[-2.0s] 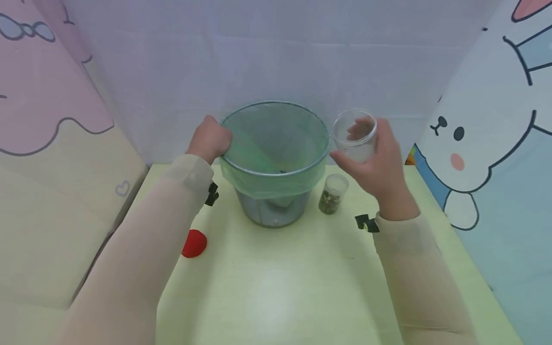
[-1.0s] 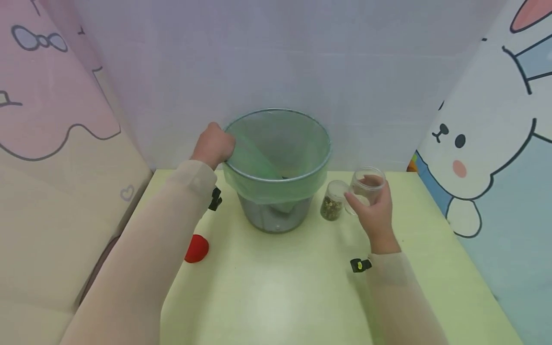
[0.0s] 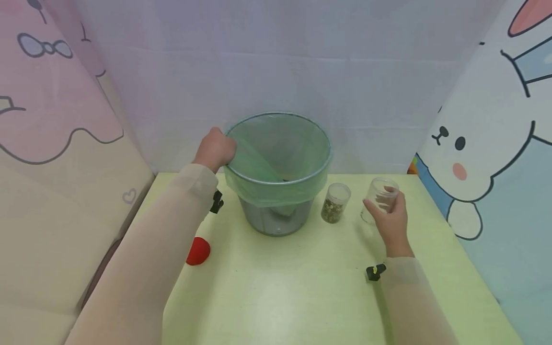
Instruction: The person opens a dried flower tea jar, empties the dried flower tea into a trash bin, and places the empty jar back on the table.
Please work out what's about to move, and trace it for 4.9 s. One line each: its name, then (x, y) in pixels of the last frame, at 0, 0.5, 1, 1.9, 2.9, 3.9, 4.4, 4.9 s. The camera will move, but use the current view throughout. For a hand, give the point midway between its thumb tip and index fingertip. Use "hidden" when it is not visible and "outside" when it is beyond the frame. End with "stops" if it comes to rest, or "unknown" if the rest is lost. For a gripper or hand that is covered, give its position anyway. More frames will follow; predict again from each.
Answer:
empty clear plastic jar: (379, 199) (376, 208) (378, 213) (383, 212) stops
right hand: (375, 192) (373, 200) (375, 207) (387, 204) (363, 195) (334, 200) (325, 201) (326, 201)

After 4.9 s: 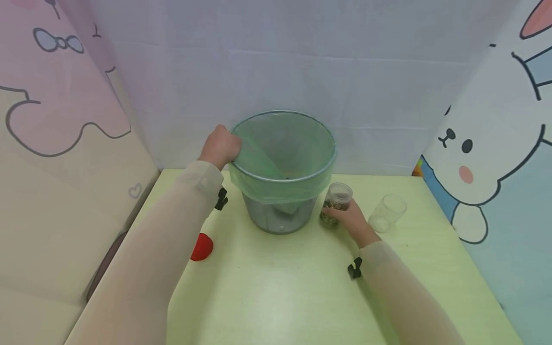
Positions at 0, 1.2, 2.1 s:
clear flower tea jar: (336, 205) (349, 208) (344, 210)
translucent jar lid: (340, 193) (355, 192) (350, 195)
left hand: (224, 132) (227, 134) (235, 142)
right hand: (329, 201) (343, 200) (337, 203)

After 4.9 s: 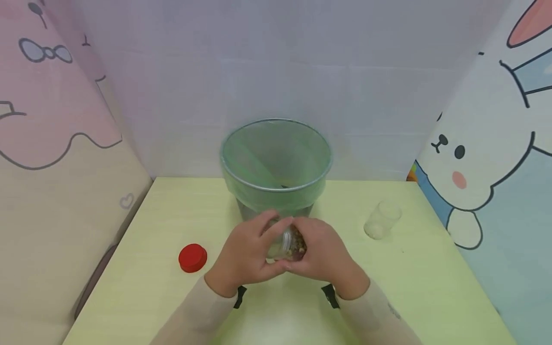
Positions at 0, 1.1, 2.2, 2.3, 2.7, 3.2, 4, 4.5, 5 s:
clear flower tea jar: (289, 241) (285, 256) (291, 260) (290, 257) (290, 248) (295, 264) (289, 253) (282, 251) (287, 250)
translucent jar lid: (277, 240) (274, 255) (277, 258) (276, 256) (280, 246) (284, 262) (280, 250) (274, 242) (279, 245)
left hand: (291, 241) (283, 255) (289, 265) (289, 259) (286, 241) (297, 279) (284, 243) (279, 232) (291, 241)
right hand: (280, 243) (278, 255) (281, 262) (283, 259) (286, 251) (279, 268) (281, 255) (273, 253) (274, 252)

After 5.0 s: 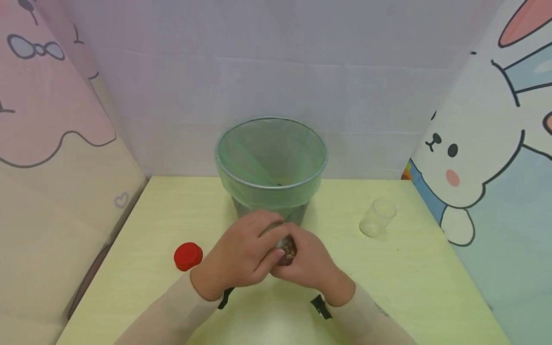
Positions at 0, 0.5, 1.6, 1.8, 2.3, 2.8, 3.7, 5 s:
clear flower tea jar: (283, 248) (279, 244) (281, 244) (288, 240) (303, 233) (312, 231) (317, 229) (318, 229)
translucent jar lid: (274, 243) (270, 239) (224, 244) (209, 252) (171, 259) (162, 269) hidden (154, 282)
left hand: (286, 239) (268, 225) (232, 237) (216, 246) (173, 256) (163, 267) (165, 276) (179, 206)
right hand: (270, 250) (270, 247) (273, 249) (280, 245) (294, 236) (302, 234) (307, 233) (309, 231)

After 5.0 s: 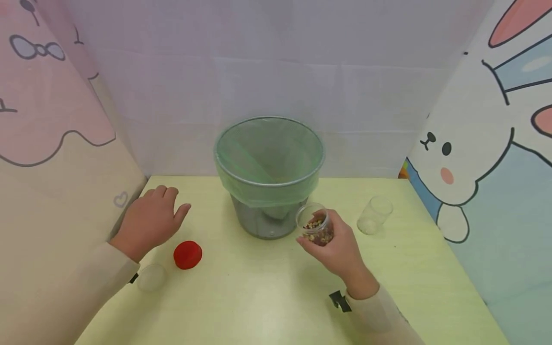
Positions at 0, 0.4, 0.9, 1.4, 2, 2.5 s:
left hand: (178, 204) (202, 171) (213, 130) (212, 134) stops

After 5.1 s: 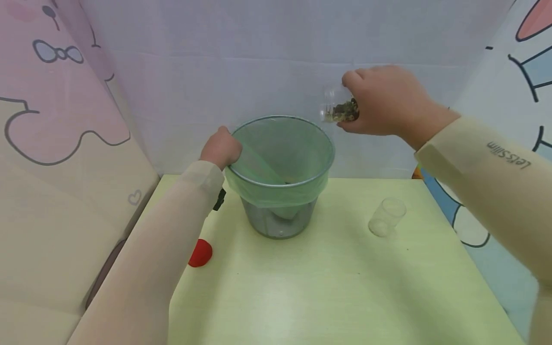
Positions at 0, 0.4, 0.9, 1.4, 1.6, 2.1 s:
right hand: (347, 109) (343, 107) (344, 101) (348, 95) stops

